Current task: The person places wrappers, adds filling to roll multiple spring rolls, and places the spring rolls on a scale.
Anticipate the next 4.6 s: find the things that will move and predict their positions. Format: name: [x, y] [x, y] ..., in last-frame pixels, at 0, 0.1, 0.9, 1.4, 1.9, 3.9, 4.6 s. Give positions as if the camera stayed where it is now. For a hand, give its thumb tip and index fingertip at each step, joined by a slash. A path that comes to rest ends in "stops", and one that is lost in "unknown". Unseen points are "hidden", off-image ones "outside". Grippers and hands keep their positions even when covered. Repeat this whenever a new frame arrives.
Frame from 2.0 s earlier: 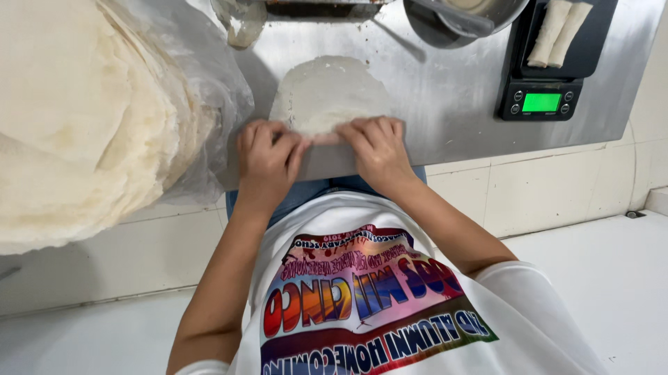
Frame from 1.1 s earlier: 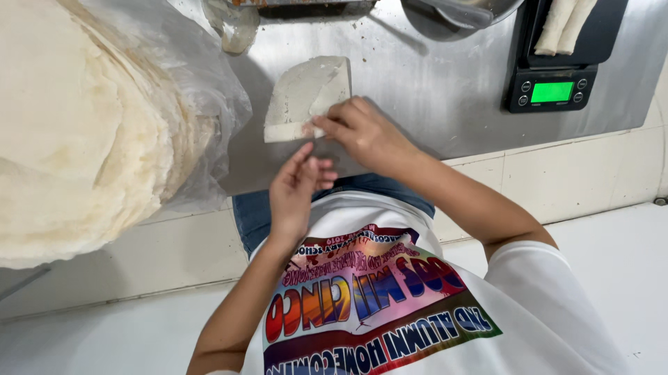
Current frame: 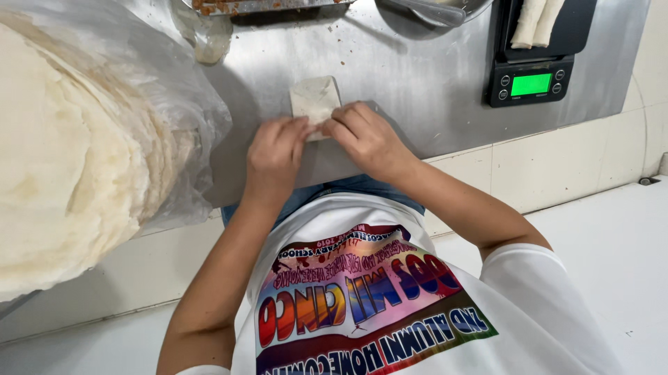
spring roll wrapper / spring roll: [315, 108] [317, 110] [308, 130] [312, 135] [291, 126] [564, 25] [564, 25]
spring roll wrapper / spring roll: hidden hidden hidden hidden hidden [276, 119] [299, 116]
metal fork: [415, 5] [415, 5] [415, 5] [415, 5] [415, 5] outside outside
left hand: [312, 127]/[309, 120] [314, 136]/[311, 126] [319, 123]/[315, 104] [323, 128]/[329, 115] [286, 111]/[297, 94] [219, 134]/[232, 107] [313, 124]/[304, 96]
right hand: [324, 125]/[327, 119] [324, 130]/[325, 123] [327, 133]/[320, 116] [437, 30]/[463, 30] [328, 135]/[316, 114] [444, 6]/outside outside

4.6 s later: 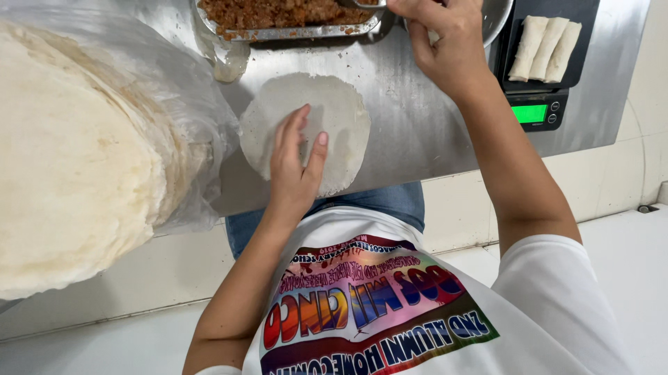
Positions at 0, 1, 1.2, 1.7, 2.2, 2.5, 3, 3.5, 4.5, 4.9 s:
spring roll wrapper / spring roll: [308, 130] [317, 132] [317, 132] [317, 132] [318, 133] [317, 135] [316, 128] [297, 132] [323, 130] [321, 126]
metal fork: [384, 4] [356, 152] [371, 154] [357, 170] [347, 72] [412, 53] stops
left hand: [320, 139]/[312, 112] [323, 200]/[315, 189] [318, 196]/[314, 190] [313, 192]/[314, 191] [310, 148]/[301, 150] [305, 179]/[298, 169] [323, 155]/[322, 151] [290, 190]/[287, 177] [320, 165]/[319, 165] [315, 140]/[310, 137]
right hand: [419, 11]/[391, 7] [396, 148]/[377, 146] [415, 155]/[393, 151] [391, 171]/[376, 167] [333, 106]/[334, 93] [324, 171]/[322, 164] [367, 151]/[371, 142] [308, 163]/[306, 153] [330, 160]/[326, 154] [326, 140]/[334, 137]

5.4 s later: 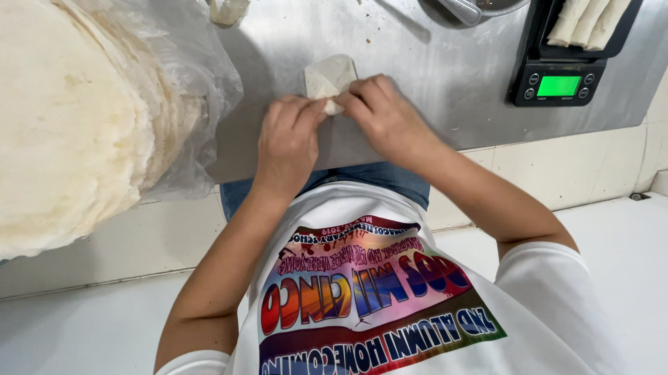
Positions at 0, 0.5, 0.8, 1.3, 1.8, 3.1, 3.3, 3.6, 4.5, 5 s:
spring roll wrapper / spring roll: [330, 85] [320, 86] [320, 108] [357, 125] [322, 102] [292, 121] [303, 147] [380, 159] [622, 11] [641, 21]
left hand: [322, 108]/[323, 101] [311, 101]/[308, 84] [327, 116]/[325, 89] [351, 118]/[352, 102] [304, 98]/[310, 72] [290, 136]/[280, 119] [301, 163]/[298, 141] [351, 148]/[360, 129] [179, 145]/[159, 116] [30, 34]/outside
right hand: [343, 102]/[345, 100] [332, 85]/[319, 74] [337, 125]/[326, 97] [473, 16]/[481, 8] [362, 129]/[342, 97] [300, 120]/[299, 114] [315, 144]/[312, 138] [391, 160]/[372, 146] [612, 27]/[631, 4] [487, 47]/[480, 47]

